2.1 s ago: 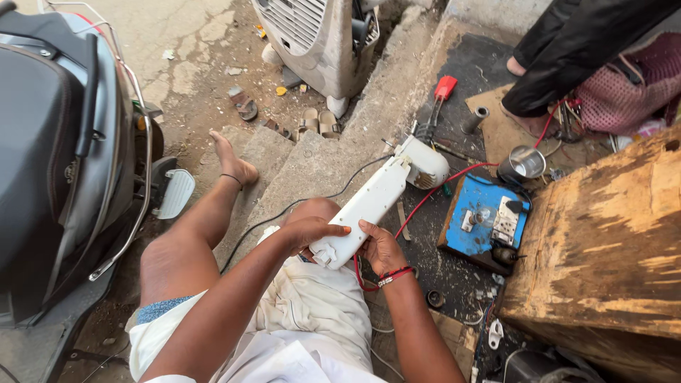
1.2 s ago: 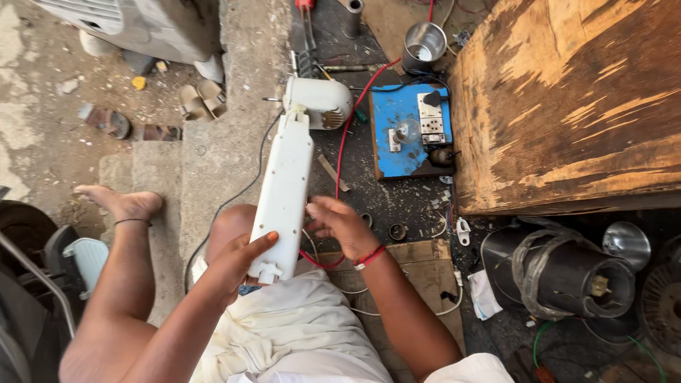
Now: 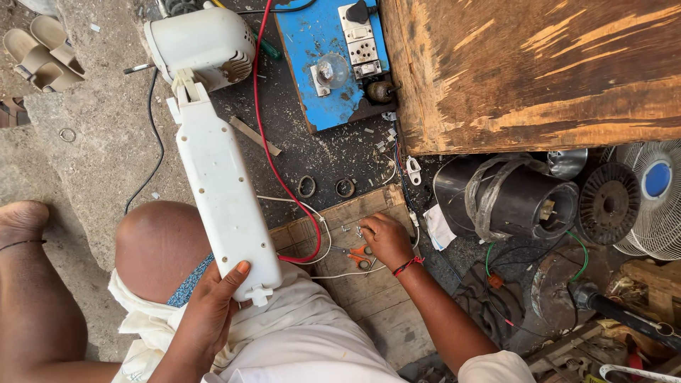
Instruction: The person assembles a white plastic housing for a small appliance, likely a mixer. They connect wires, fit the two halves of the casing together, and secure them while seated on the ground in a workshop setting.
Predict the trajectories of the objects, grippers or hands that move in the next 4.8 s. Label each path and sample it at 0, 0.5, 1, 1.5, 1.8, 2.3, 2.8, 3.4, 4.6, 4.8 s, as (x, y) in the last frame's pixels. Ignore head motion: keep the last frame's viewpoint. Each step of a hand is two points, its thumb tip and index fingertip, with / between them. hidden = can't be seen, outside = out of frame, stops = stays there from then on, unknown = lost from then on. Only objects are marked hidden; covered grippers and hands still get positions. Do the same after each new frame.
white plastic fan housing with motor: (216, 165) (227, 168) (225, 173) (228, 169) (228, 169) (229, 170) (230, 171) (223, 167) (219, 168) (219, 163)
small metal screw: (360, 231) (359, 228) (311, 226) (273, 249) (271, 250) (269, 250) (269, 249) hidden hidden hidden
left hand: (244, 263)/(255, 257) (251, 267)/(257, 249) (248, 269)/(258, 253) (252, 277)/(260, 258) (252, 277)/(261, 257) (254, 274)/(260, 255) (254, 272)/(260, 255) (248, 268)/(257, 253) (236, 256)/(249, 248) (237, 254)/(250, 246)
right hand: (362, 230)/(362, 225) (365, 230)/(367, 226) (322, 232)/(315, 226) (283, 250)/(277, 242) (280, 255)/(274, 248) (274, 255)/(272, 246) (275, 258)/(272, 246) (361, 217)/(357, 210) (390, 257)/(386, 254) (398, 252)/(398, 244)

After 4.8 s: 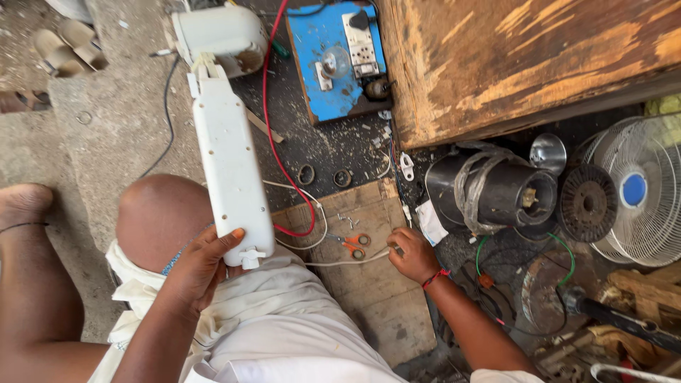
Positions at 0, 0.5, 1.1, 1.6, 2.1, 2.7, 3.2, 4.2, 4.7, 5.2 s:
white plastic fan housing with motor: (228, 144) (232, 145) (235, 147) (239, 146) (241, 146) (230, 138) (223, 135) (231, 122) stops
green-handled screwdriver: (277, 46) (277, 46) (277, 46) (267, 32) (271, 52) (283, 74) stops
left hand: (238, 230)/(250, 227) (245, 219)/(255, 216) (250, 223)/(260, 218) (253, 226)/(261, 220) (253, 223)/(261, 213) (241, 213)/(253, 210) (231, 208)/(244, 209) (242, 171)/(251, 174) unknown
right hand: (392, 249)/(392, 241) (381, 226)/(381, 219) (344, 170)/(343, 161) (269, 59)/(273, 49) (270, 78)/(272, 74) (280, 132)/(281, 128) (321, 195)/(321, 188) (384, 77)/(389, 53) (467, 35)/outside (404, 103)/(423, 78)

